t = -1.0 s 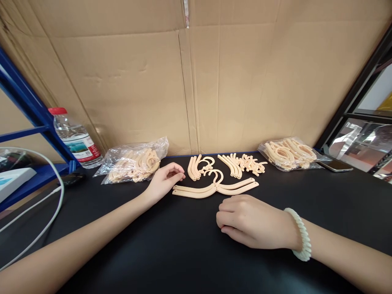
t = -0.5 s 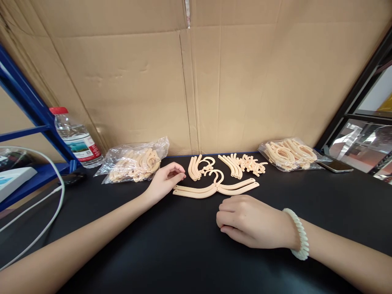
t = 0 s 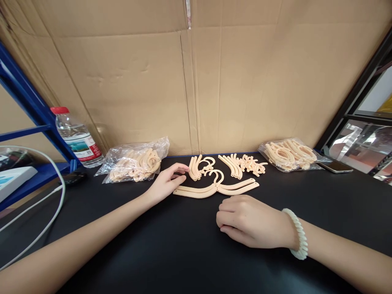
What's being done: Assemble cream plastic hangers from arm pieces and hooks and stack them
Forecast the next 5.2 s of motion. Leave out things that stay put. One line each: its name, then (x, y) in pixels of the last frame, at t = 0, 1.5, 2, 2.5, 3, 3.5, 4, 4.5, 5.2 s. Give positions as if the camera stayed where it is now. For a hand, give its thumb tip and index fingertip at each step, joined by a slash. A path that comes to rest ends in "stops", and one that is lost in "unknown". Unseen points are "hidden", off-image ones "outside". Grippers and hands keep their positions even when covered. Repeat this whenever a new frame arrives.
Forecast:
cream hanger arm piece: (191, 169) (186, 167) (185, 168) (214, 211) (234, 266) (208, 192) (197, 186) (196, 189) (199, 193)
cream hanger hook: (209, 162) (206, 157) (231, 161) (228, 184) (233, 177) (233, 173) (236, 175) (229, 171) (230, 173)
left hand: (187, 177)/(190, 171) (180, 177)/(190, 181) (181, 176)/(185, 181) (195, 181)/(197, 179) (233, 247)/(245, 247) (210, 191)/(208, 190) (202, 188)/(201, 186) (201, 191)/(202, 190) (205, 196)/(206, 197)
right hand: (223, 226)/(227, 233) (211, 162)/(210, 163) (229, 158)/(230, 158) (228, 175)/(226, 179) (234, 170)/(234, 169) (229, 179)/(233, 166) (227, 186)/(227, 182) (225, 188)/(224, 191) (222, 190)/(227, 193)

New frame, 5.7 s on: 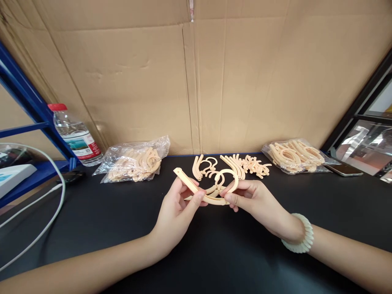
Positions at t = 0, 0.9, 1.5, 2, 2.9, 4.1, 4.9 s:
cream hanger arm piece: (196, 190) (191, 191) (191, 190) (187, 189) (187, 190) (190, 194) (185, 191)
cream hanger hook: (228, 179) (214, 184) (215, 182) (208, 182) (206, 189) (205, 198) (202, 192)
cream hanger arm piece: (228, 163) (228, 163) (229, 162) (230, 157) (234, 176) (232, 186) (214, 189)
left hand: (205, 189)/(200, 189) (224, 216)/(217, 214) (222, 215)/(216, 215) (219, 207)/(218, 207) (222, 207)/(214, 205) (224, 216)/(216, 214) (219, 209)/(207, 208)
right hand: (222, 199)/(222, 200) (242, 169)/(238, 169) (235, 173)/(232, 179) (246, 159)/(236, 160) (223, 200)/(222, 195) (220, 213)/(220, 207) (216, 211)/(216, 210)

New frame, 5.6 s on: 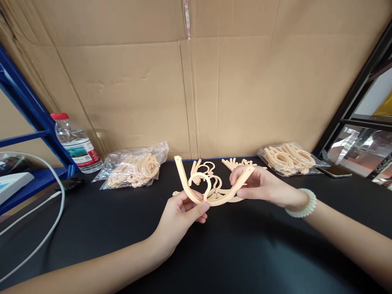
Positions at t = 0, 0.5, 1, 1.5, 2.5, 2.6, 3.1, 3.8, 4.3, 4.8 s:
cream hanger arm piece: (186, 186) (195, 212) (203, 211) (201, 202) (199, 201) stops
cream hanger hook: (202, 181) (214, 191) (219, 188) (220, 182) stops
cream hanger arm piece: (235, 189) (239, 208) (240, 208) (236, 200) stops
left hand: (213, 204)/(206, 203) (187, 183)/(182, 186) (204, 210)/(203, 216) (199, 202)/(203, 208) (195, 200)/(205, 199) (195, 201)/(204, 200) (193, 200)/(203, 199) (183, 177)/(192, 174) (186, 177)/(199, 176) (186, 175)/(194, 178)
right hand: (236, 196)/(234, 187) (249, 203)/(248, 201) (250, 211)/(255, 203) (247, 199)/(254, 197) (250, 192)/(255, 193) (251, 192)/(255, 195) (251, 189)/(256, 192) (244, 177)/(247, 183) (216, 167)/(214, 164) (212, 167)/(211, 162)

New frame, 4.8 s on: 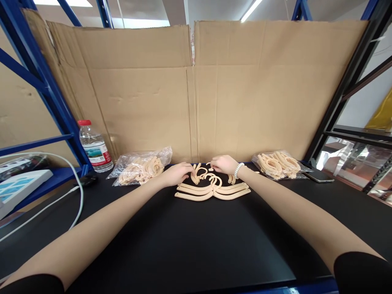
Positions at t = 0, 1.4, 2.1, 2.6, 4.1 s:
cream hanger arm piece: (194, 174) (197, 191) (195, 192) (195, 193) (196, 189)
cream hanger hook: (211, 166) (223, 172) (224, 186) (222, 180) (217, 185)
left hand: (187, 175)/(194, 178) (204, 196)/(201, 195) (200, 196)/(199, 194) (201, 197)/(200, 194) (215, 205)/(211, 202)
right hand: (210, 169)/(209, 165) (225, 185)/(228, 184) (219, 204)/(221, 198) (218, 198)/(217, 198) (211, 203)/(212, 202)

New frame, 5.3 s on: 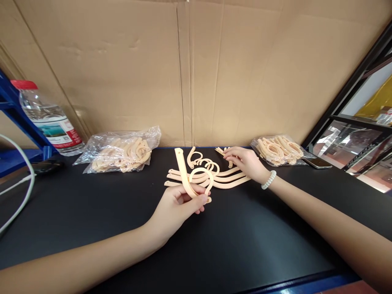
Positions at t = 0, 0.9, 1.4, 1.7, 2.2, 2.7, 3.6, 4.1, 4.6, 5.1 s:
cream hanger arm piece: (186, 180) (181, 180) (179, 184) (180, 185) (183, 184) (182, 184) (178, 180) (189, 188) (192, 197) (192, 190)
cream hanger hook: (203, 177) (204, 175) (199, 182) (199, 186) (201, 186) (201, 185) (205, 166) (223, 172) (210, 173) (210, 169)
cream hanger arm piece: (225, 155) (217, 154) (228, 169) (227, 172) (223, 181) (222, 184) (229, 190) (235, 194) (234, 195) (233, 188)
left hand: (212, 197)/(209, 196) (210, 194)/(207, 194) (210, 195)/(206, 196) (210, 197)/(207, 199) (212, 201)/(208, 202) (210, 199)/(204, 200) (195, 178)/(187, 184) (179, 172)/(172, 165) (199, 195)/(200, 202) (189, 193)/(197, 196)
right hand: (227, 157)/(224, 161) (224, 176)/(220, 167) (215, 188)/(214, 187) (213, 193)/(211, 195) (211, 200)/(209, 202) (209, 200)/(207, 201) (240, 187)/(241, 185) (245, 191)/(245, 194) (244, 191)/(245, 192) (246, 182)/(243, 185)

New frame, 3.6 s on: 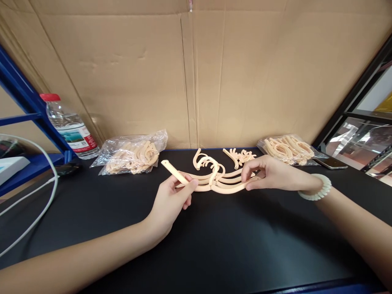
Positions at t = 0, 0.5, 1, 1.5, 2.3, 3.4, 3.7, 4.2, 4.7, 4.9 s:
cream hanger arm piece: (185, 180) (195, 188) (199, 197) (198, 190) (193, 189) stops
cream hanger hook: (210, 167) (228, 173) (216, 173) (215, 170) stops
cream hanger arm piece: (233, 189) (241, 194) (240, 195) (238, 188) (261, 204) stops
cream hanger arm piece: (195, 158) (195, 158) (195, 158) (195, 158) (195, 158) (195, 158) (195, 158) (196, 159) (191, 147) (192, 144)
cream hanger hook: (203, 157) (203, 157) (203, 157) (203, 157) (203, 157) (203, 157) (203, 157) (203, 155) (209, 142) (211, 136)
left hand: (201, 178)/(194, 184) (185, 173)/(179, 166) (205, 195)/(207, 202) (195, 193)/(203, 196) (208, 211)/(214, 219) (208, 210)/(215, 217) (204, 197)/(212, 201) (199, 155)/(196, 150) (195, 145)/(191, 141) (194, 141)/(192, 145)
right hand: (246, 187)/(247, 185) (251, 191)/(251, 194) (251, 192)/(251, 193) (252, 183)/(249, 185) (222, 221)/(229, 227) (221, 220)/(226, 225) (221, 205)/(221, 209) (199, 153)/(201, 148) unknown

